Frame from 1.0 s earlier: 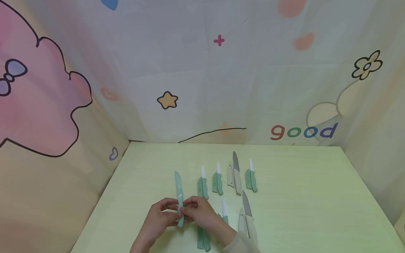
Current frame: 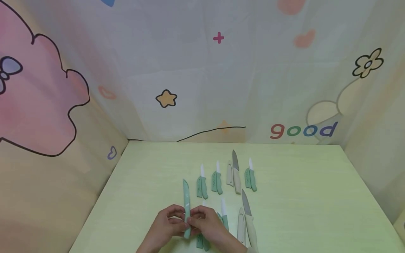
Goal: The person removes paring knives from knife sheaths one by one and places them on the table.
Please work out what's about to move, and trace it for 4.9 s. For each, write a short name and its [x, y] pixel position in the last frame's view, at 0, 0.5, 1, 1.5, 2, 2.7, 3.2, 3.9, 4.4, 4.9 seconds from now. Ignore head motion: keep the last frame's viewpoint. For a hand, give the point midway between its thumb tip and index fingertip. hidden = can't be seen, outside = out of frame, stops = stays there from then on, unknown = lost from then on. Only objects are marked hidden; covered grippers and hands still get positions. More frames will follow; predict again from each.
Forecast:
paring knife with green handle and white blade: [187, 213] [188, 214] [188, 219] [189, 220] [190, 220] [190, 221] [190, 223] [189, 227] [188, 229] [187, 232]
green knife sheath: [186, 192] [187, 192] [186, 196] [186, 198] [186, 198] [186, 198] [185, 199] [183, 197] [181, 198] [179, 197]
left hand: [190, 212] [189, 206] [186, 192] [187, 192] [189, 192] [187, 191] [187, 192] [184, 191] stops
right hand: [189, 211] [189, 212] [190, 215] [191, 217] [191, 216] [191, 217] [192, 220] [191, 224] [191, 227] [191, 230]

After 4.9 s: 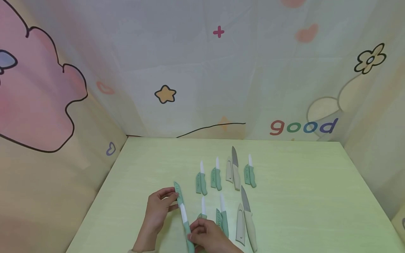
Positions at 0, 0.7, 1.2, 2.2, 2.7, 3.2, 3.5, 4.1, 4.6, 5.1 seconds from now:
paring knife with green handle and white blade: [187, 228] [188, 225] [193, 215] [192, 208] [192, 205] [192, 202] [190, 200] stops
green knife sheath: [178, 193] [176, 197] [182, 211] [186, 215] [186, 213] [185, 209] [184, 207] [183, 204] stops
left hand: [181, 188] [179, 190] [184, 203] [189, 206] [189, 204] [189, 200] [188, 199] [186, 196] stops
right hand: [190, 226] [191, 224] [194, 214] [194, 207] [194, 205] [193, 202] [192, 201] [191, 197] stops

